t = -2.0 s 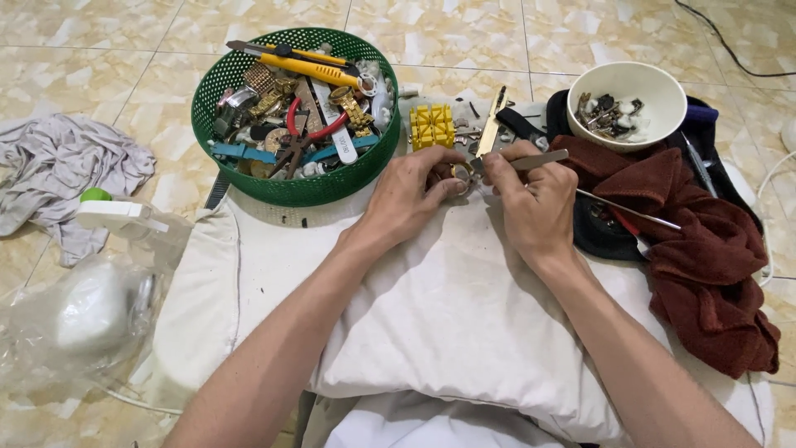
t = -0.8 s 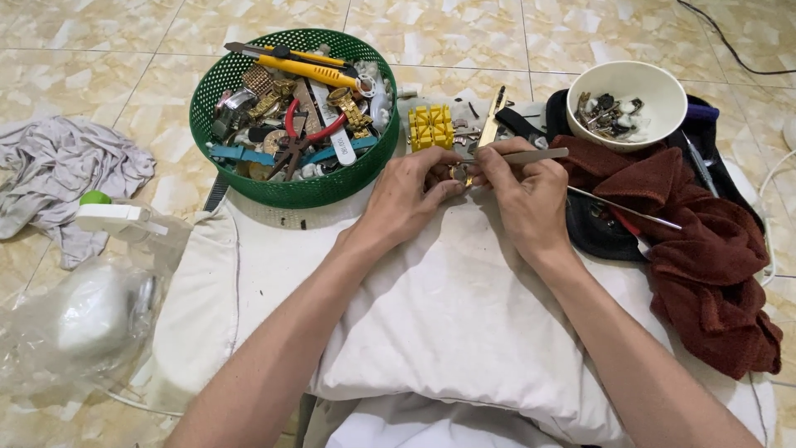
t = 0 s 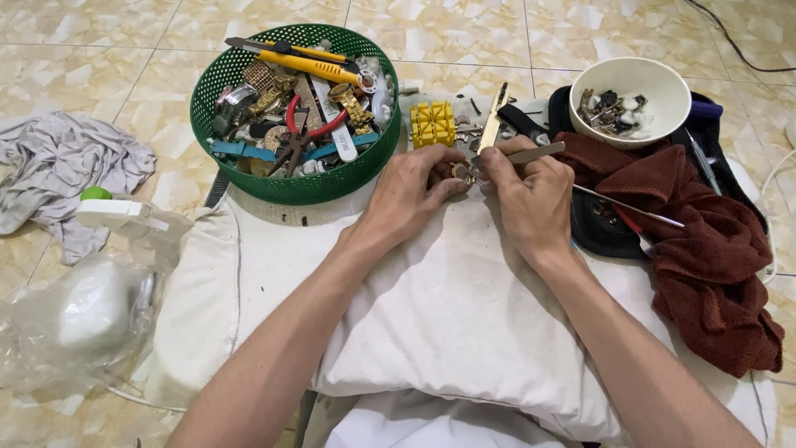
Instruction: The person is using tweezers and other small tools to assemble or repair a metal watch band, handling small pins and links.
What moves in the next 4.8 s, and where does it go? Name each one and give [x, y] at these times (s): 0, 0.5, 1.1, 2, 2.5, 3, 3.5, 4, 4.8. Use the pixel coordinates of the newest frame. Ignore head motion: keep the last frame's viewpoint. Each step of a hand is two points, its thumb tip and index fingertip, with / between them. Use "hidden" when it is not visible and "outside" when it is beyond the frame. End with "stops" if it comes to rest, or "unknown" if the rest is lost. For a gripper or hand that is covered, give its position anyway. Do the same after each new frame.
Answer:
metal tweezers: [520, 157] [518, 162] [535, 156] [529, 146] [530, 150] [533, 149] [535, 152] [532, 151] [548, 154]
gold watch case: [461, 172] [463, 173] [460, 168] [461, 170] [463, 170] [482, 180] [482, 180] [484, 181] [470, 166]
left hand: [461, 182]/[467, 159] [462, 185]/[468, 160] [462, 178]/[461, 156] [464, 180]/[463, 157] [467, 180]/[468, 157] [484, 189]/[487, 165] [485, 188]/[485, 166] [485, 193]/[484, 168] [474, 176]/[470, 155]
right hand: [493, 150]/[484, 159] [488, 158]/[480, 164] [509, 147]/[498, 155] [506, 134]/[499, 139] [504, 142]/[502, 140] [510, 140]/[511, 143] [519, 141]/[515, 144] [518, 137]/[519, 140] [518, 135]/[515, 149]

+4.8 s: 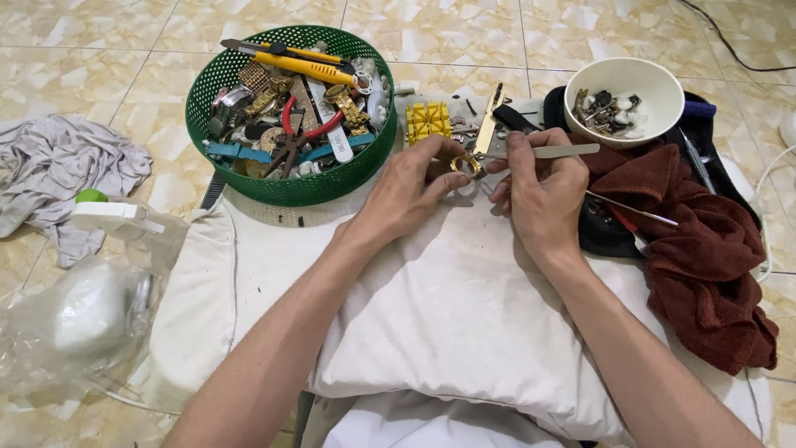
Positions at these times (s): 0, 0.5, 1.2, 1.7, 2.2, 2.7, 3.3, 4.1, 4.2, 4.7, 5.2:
metal tweezers: [542, 153] [529, 157] [519, 161] [531, 156] [531, 159] [530, 158] stops
right hand: [512, 135]/[510, 148] [502, 146]/[500, 150] [490, 153]/[489, 149] [505, 147]/[501, 147] [505, 150]/[501, 153] [503, 149]/[500, 148] [501, 151]/[497, 152] [501, 155]/[496, 157] [504, 154]/[499, 156] stops

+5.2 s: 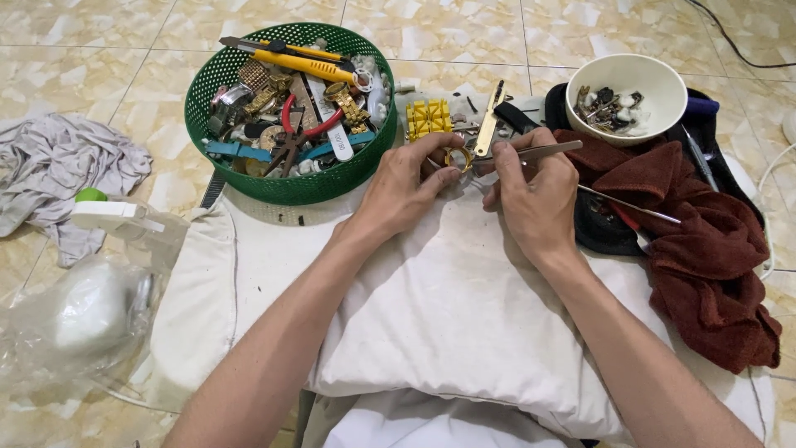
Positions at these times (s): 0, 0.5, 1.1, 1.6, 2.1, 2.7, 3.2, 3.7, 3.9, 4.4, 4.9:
metal tweezers: [527, 153] [526, 157] [525, 156] [526, 161] [512, 160] [512, 163] [519, 155] stops
right hand: [506, 146]/[502, 152] [498, 150]/[495, 158] [490, 147]/[489, 157] [491, 152]/[493, 164] [472, 153]/[473, 155] [475, 156]/[470, 155] [485, 150]/[485, 143] [480, 149]/[481, 146] [482, 148]/[481, 149] [490, 149]/[488, 149] [490, 149]/[487, 150]

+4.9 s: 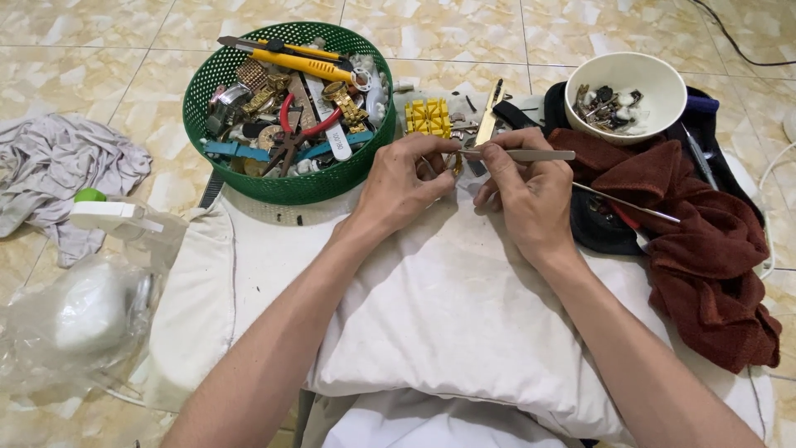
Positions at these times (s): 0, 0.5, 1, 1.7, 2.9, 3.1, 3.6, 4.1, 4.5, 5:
metal tweezers: [517, 154] [525, 150] [528, 150] [534, 152] [523, 157] [523, 159] [530, 157] hidden hidden hidden
gold watch case: [454, 163] [458, 175] [453, 168] [453, 165] [426, 117] hidden hidden hidden hidden hidden
yellow plastic watch holder: [427, 118] [427, 118] [427, 118] [427, 118] [427, 118] [439, 120] [431, 115] [435, 154] [437, 153] [431, 157]
left hand: [451, 174]/[459, 142] [448, 175]/[460, 153] [443, 167]/[449, 156] [456, 169]/[449, 160] [439, 125]/[429, 109] [454, 136]/[436, 98] [435, 138]/[448, 103] [444, 176]/[453, 140] [445, 171]/[449, 131] [447, 179]/[447, 140]
right hand: [488, 148]/[485, 149] [498, 146]/[493, 147] [497, 139]/[496, 140] [502, 140]/[496, 143] [493, 148]/[482, 165] [493, 146]/[484, 169] [500, 144]/[489, 167] [557, 126]/[522, 171] [500, 174]/[492, 150] [490, 166]/[498, 159]

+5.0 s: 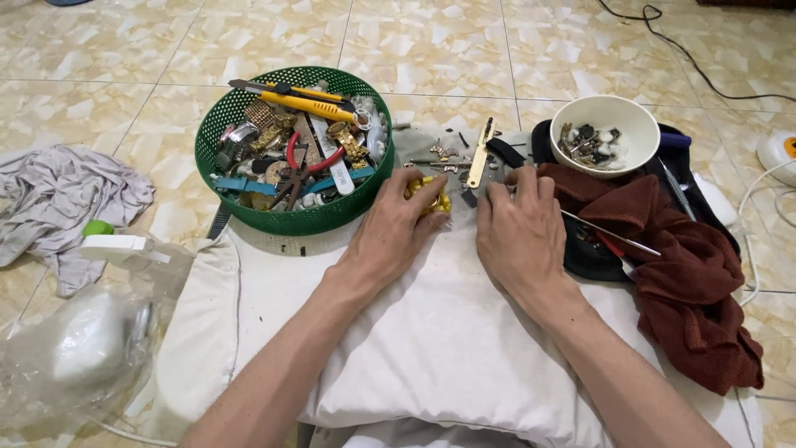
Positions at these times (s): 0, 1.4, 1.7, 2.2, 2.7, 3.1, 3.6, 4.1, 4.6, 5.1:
metal tweezers: hidden [484, 204] [484, 204] [484, 204] [484, 204] [484, 204] [496, 205] [512, 176] [521, 199] [528, 198]
yellow plastic watch holder: [429, 194] [408, 166] [399, 166] [386, 162] [417, 170] [439, 165] [435, 160] [426, 160] stops
left hand: [444, 214]/[444, 178] [401, 180]/[396, 134] [391, 179]/[387, 134] [371, 176]/[372, 129] [415, 181]/[410, 141] [445, 171]/[442, 141] [450, 185]/[457, 172] [458, 208]/[462, 201] stops
right hand: [484, 202]/[492, 195] [419, 210]/[421, 196] [389, 236]/[391, 220] [400, 243]/[397, 225] [408, 269]/[407, 228] [419, 283]/[416, 243] [493, 214]/[512, 210] [520, 191]/[518, 179] [520, 202]/[519, 189] [515, 186]/[523, 186]

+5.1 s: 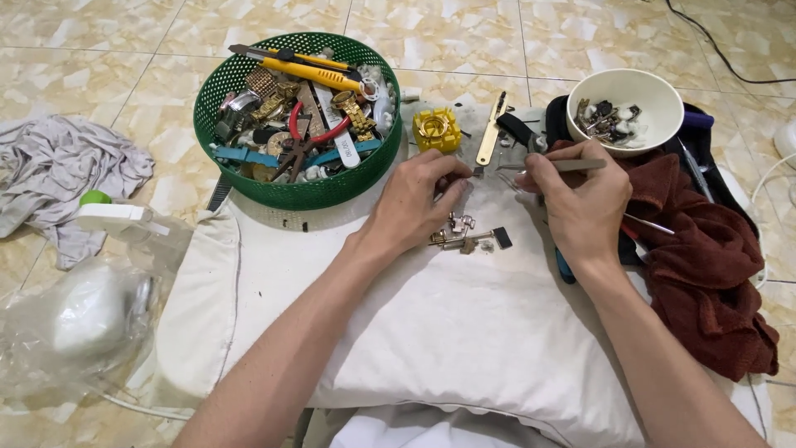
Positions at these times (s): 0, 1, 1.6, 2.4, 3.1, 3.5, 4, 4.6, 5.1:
metal tweezers: [553, 165] [552, 161] [577, 163] [568, 165] [580, 159] [554, 174] hidden hidden [535, 166]
bunch of small metal watch parts: [463, 235] [463, 235] [463, 235] [480, 238] [469, 245] stops
left hand: [465, 181]/[471, 175] [463, 185]/[471, 177] [430, 162]/[455, 154] [505, 255]/[497, 225] [476, 168]/[484, 164] [478, 176]/[490, 157] [473, 180]/[479, 152] [479, 176]/[481, 158] [485, 170]/[486, 160]
right hand: [531, 160]/[539, 160] [520, 152]/[532, 161] [528, 156]/[542, 164] [539, 153]/[557, 168] [569, 138]/[563, 156] [531, 161]/[525, 163] [509, 161]/[496, 140] [551, 155]/[542, 142] [525, 163]/[517, 145]

